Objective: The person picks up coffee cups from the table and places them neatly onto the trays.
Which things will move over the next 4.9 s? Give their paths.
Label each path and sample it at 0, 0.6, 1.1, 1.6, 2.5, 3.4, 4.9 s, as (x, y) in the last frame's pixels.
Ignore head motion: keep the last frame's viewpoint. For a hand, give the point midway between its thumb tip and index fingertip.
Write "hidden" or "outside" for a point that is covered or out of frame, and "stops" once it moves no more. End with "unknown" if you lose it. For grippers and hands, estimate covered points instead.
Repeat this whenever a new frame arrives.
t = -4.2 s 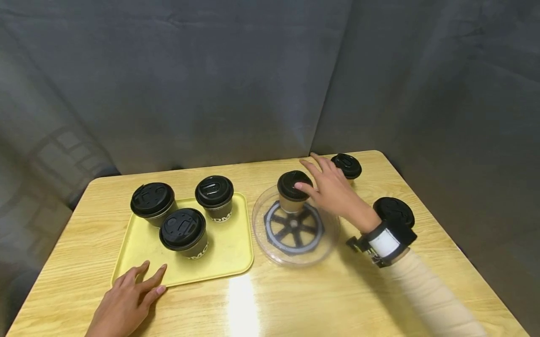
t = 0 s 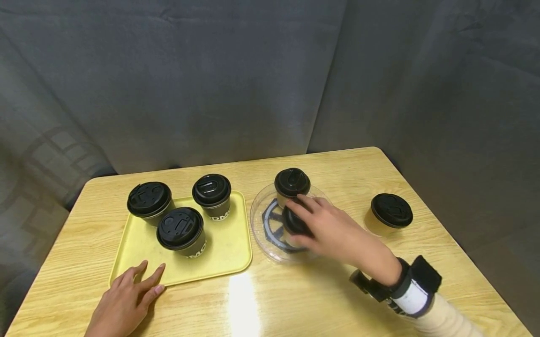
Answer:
brown paper coffee cup with black lid: (298, 225) (295, 229) (295, 228) (298, 228) (277, 212) stops
left hand: (163, 280) (164, 279) (181, 281) (213, 281) (266, 259) (269, 250) (259, 223)
right hand: (289, 221) (285, 227) (287, 226) (304, 219) (339, 205) (373, 195) (383, 208)

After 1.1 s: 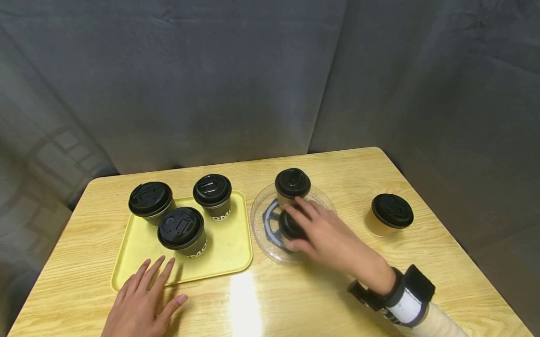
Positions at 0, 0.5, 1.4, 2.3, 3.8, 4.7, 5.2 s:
brown paper coffee cup with black lid: (295, 228) (298, 228) (277, 212) stops
brown paper coffee cup with black lid: (389, 215) (389, 215) (389, 215) (389, 215) (387, 213) (355, 212) (328, 224)
left hand: (182, 280) (213, 281) (266, 259) (269, 250) (259, 223) (258, 211) (258, 203)
right hand: (287, 226) (304, 219) (339, 205) (373, 196) (384, 208) (350, 212) (321, 224)

